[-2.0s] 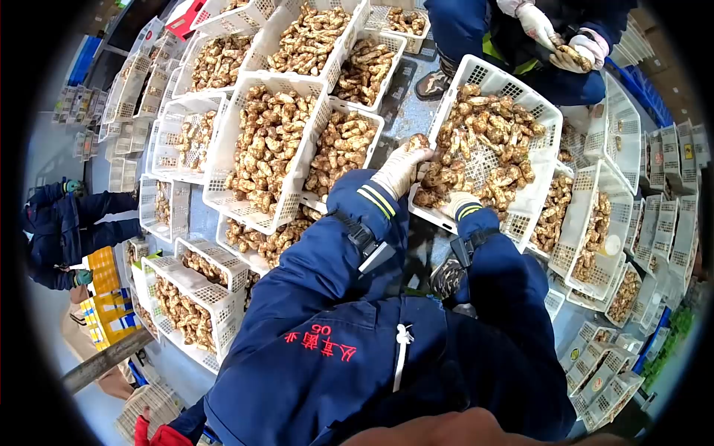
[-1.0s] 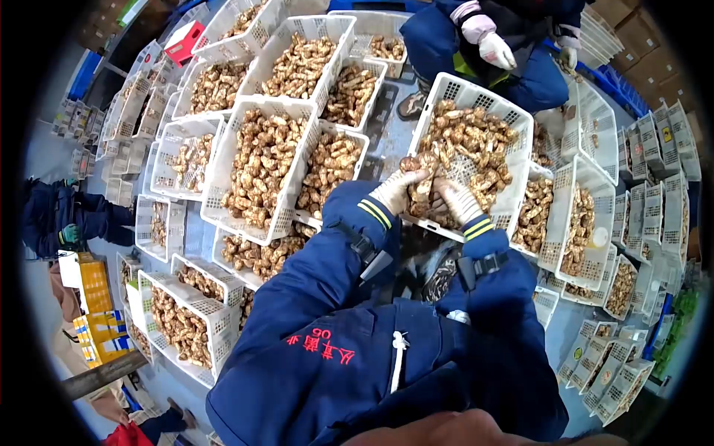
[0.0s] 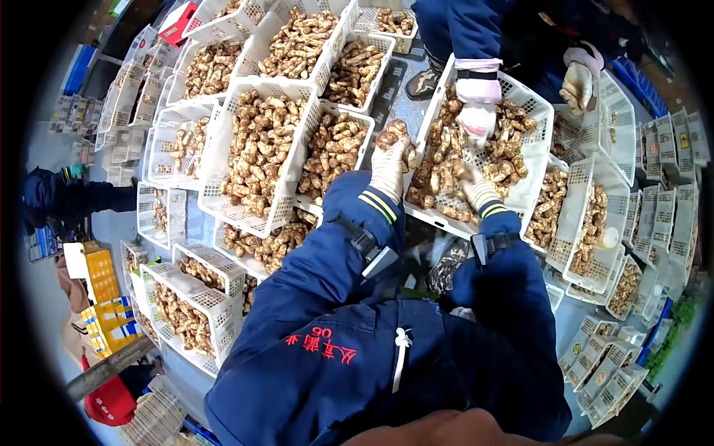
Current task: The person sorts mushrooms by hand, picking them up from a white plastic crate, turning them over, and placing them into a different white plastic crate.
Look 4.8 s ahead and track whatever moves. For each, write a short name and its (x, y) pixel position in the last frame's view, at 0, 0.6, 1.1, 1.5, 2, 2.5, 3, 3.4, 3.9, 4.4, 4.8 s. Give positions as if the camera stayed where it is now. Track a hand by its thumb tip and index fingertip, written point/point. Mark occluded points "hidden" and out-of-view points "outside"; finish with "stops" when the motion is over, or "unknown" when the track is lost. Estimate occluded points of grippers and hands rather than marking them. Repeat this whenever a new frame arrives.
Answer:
handful of brown mushrooms: (396, 140) (400, 140) (401, 141) (424, 162) (439, 178) (440, 186) (436, 190) (435, 185) (436, 189) (428, 187) (430, 187)
dark-capped mushroom: hidden (471, 203) (478, 203) (493, 193) (475, 164) (466, 170) (453, 175) (457, 176) (468, 187) (472, 201) (490, 201)
left hand: (407, 138)/(401, 130) (411, 141)/(408, 133) (414, 142)/(409, 134) (432, 150)/(437, 144) (431, 153)/(454, 156) (437, 170)/(458, 169) (434, 173)/(456, 174) (444, 189)/(450, 156) (432, 173)/(447, 158) (426, 160)/(445, 160) (427, 162)/(444, 161)
right hand: (463, 181)/(463, 165) (465, 212)/(481, 209) (476, 221)/(486, 203) (483, 201)/(497, 184) (468, 176)/(474, 152) (474, 183)/(476, 161) (473, 188)/(469, 171) (446, 199)/(470, 168) (468, 204)/(467, 175) (487, 216)/(464, 180) (502, 206)/(480, 195)

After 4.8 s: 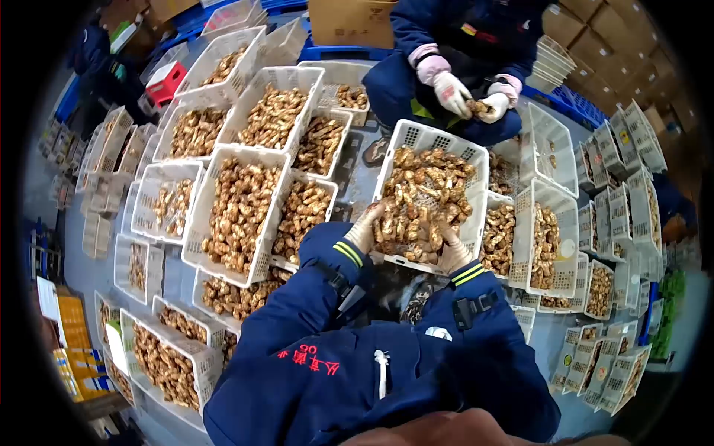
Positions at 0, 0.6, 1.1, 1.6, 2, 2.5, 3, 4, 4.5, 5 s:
handful of brown mushrooms: (387, 225) (387, 222) (389, 222) (389, 221) (389, 222) (390, 223) (391, 223) (382, 219) (382, 214) (379, 213)
dark-capped mushroom: (436, 227) (473, 218) (470, 207) (468, 205) (472, 206) (473, 202) (518, 189) hidden hidden hidden
left hand: (382, 205)/(396, 204) (385, 205)/(397, 205) (386, 206)/(396, 205) (384, 206)/(393, 206) (387, 207)/(395, 206) (387, 206)/(397, 206) (392, 206)/(397, 208) (382, 203)/(387, 201) (378, 198)/(384, 198) (362, 191)/(390, 196)
right hand: (444, 225)/(427, 225) (483, 220)/(459, 214) (463, 209)/(478, 196) (458, 207)/(474, 201) (463, 208)/(475, 198) (468, 207)/(468, 205) (523, 175)/(518, 177) (462, 223)/(462, 219) (418, 246)/(434, 235) (398, 215)/(406, 196)

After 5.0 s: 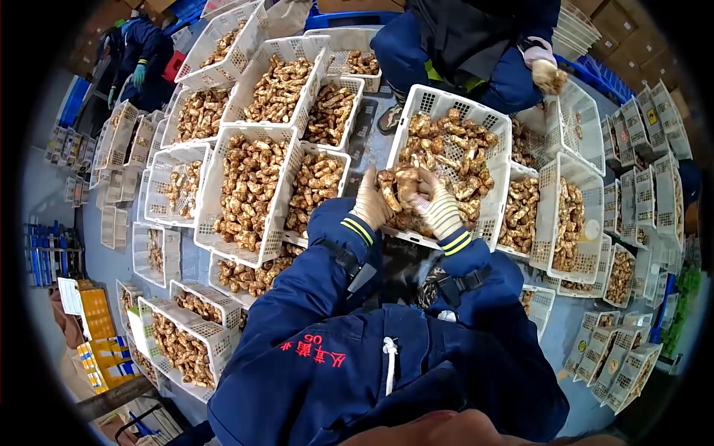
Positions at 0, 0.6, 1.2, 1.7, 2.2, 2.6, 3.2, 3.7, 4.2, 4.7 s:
handful of brown mushrooms: (389, 190) (380, 187) (387, 185) (393, 205) (407, 212) (409, 187) (356, 202) (272, 306) (236, 312) (250, 233)
small bunch of brown mushrooms: hidden (431, 199) (438, 195) (439, 220) (421, 211) (423, 187) (391, 158) (265, 266) hidden hidden
left hand: (371, 165)/(402, 170) (362, 166)/(391, 165) (370, 164)/(396, 165) (377, 183)/(405, 183) (404, 188)/(414, 192) (415, 178)/(410, 181) (333, 183)/(359, 183) (245, 298)/(270, 291) (220, 320)/(230, 303) (229, 235)/(249, 220)
right hand: (408, 194)/(419, 171) (431, 207)/(435, 195) (432, 207)/(442, 188) (435, 217)/(432, 209) (408, 218)/(415, 192) (413, 202)/(422, 171) (411, 142)/(388, 153) (264, 262)/(262, 256) (269, 281)/(273, 281) (256, 245)/(256, 233)

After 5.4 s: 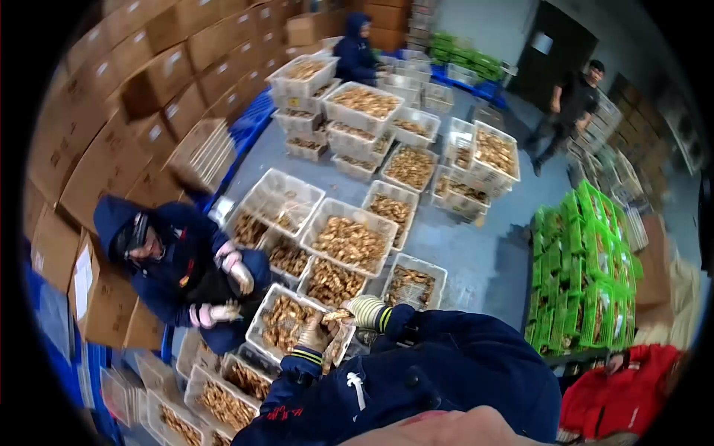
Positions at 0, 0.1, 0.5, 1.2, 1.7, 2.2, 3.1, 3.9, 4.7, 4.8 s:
handful of brown mushrooms: (336, 323) (355, 307) (374, 303) (358, 328) (358, 323) (374, 332) (386, 329) hidden (338, 418) (349, 419)
flatbed cart with black handle: outside outside outside outside outside (530, 444) (527, 437) (487, 427) hidden hidden
left hand: (319, 312)/(324, 314) (341, 299)/(347, 303) (369, 294)/(377, 296) (350, 321)/(353, 317) (353, 316)/(353, 314) (371, 320)/(368, 325) (383, 320)/(382, 322) (437, 416)/(458, 400) outside outside/(380, 444)
right hand: (347, 322)/(347, 309) (366, 310)/(365, 300) (387, 306)/(392, 298) (367, 336)/(364, 316) (532, 402)/(545, 398) outside outside (554, 425)/(555, 435) (562, 390)/(571, 395) (555, 390)/(565, 392)

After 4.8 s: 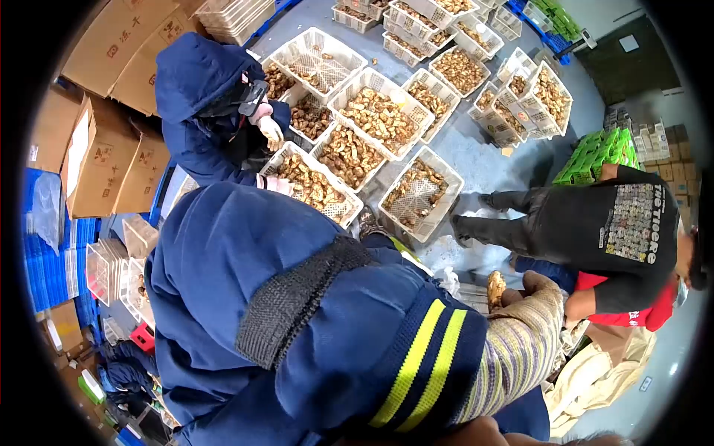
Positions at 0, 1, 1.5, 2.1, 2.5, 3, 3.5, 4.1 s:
handful of brown mushrooms: (495, 290) (396, 228) (402, 235) (397, 235) (393, 232) (390, 228) (387, 230) (362, 232)
left hand: (512, 321)/(522, 315) (397, 237)/(402, 215) (407, 246)/(406, 225) (398, 242)/(404, 222) (393, 240)/(395, 219) (391, 238)/(392, 215) (388, 238)/(389, 218) (367, 233)/(362, 213)
right hand: (532, 329)/(537, 337) (452, 290)/(451, 289) (445, 292)/(441, 291) (440, 288)/(438, 287) (443, 287)/(441, 285) (446, 274)/(442, 274) (441, 281)/(438, 281) (436, 266)/(434, 270)

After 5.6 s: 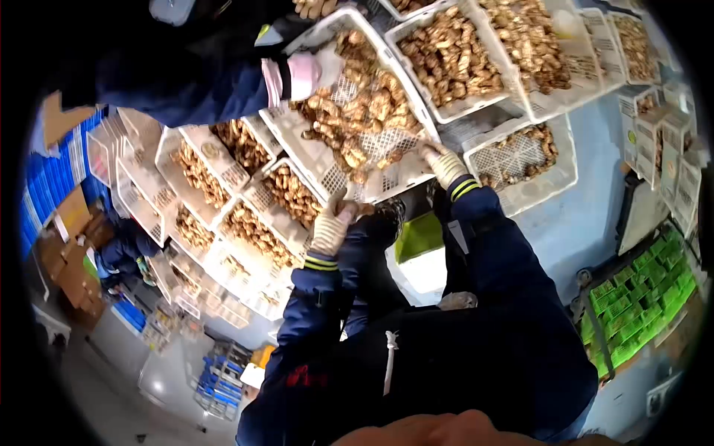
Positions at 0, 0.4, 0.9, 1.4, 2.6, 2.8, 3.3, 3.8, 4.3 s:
handful of brown mushrooms: (356, 210) (357, 185) (360, 202) (390, 256) (302, 209) (305, 203) (298, 209) (297, 210) (313, 202)
pale-stemmed mushroom: hidden hidden hidden hidden hidden hidden hidden (344, 154) (331, 180)
left hand: (353, 205)/(346, 191) (349, 182)/(352, 171) (342, 214)/(356, 186) (379, 265)/(389, 251) (310, 204)/(312, 197) (312, 200)/(314, 192) (301, 204)/(302, 196) (300, 204)/(301, 195) (318, 200)/(325, 190)
right hand: (422, 149)/(418, 146) (370, 180)/(367, 157) (378, 200)/(372, 191) (388, 237)/(383, 239) (364, 156)/(366, 145) (360, 157)/(359, 154) (345, 176)/(334, 167) (358, 165)/(354, 161) (333, 187)/(321, 164)

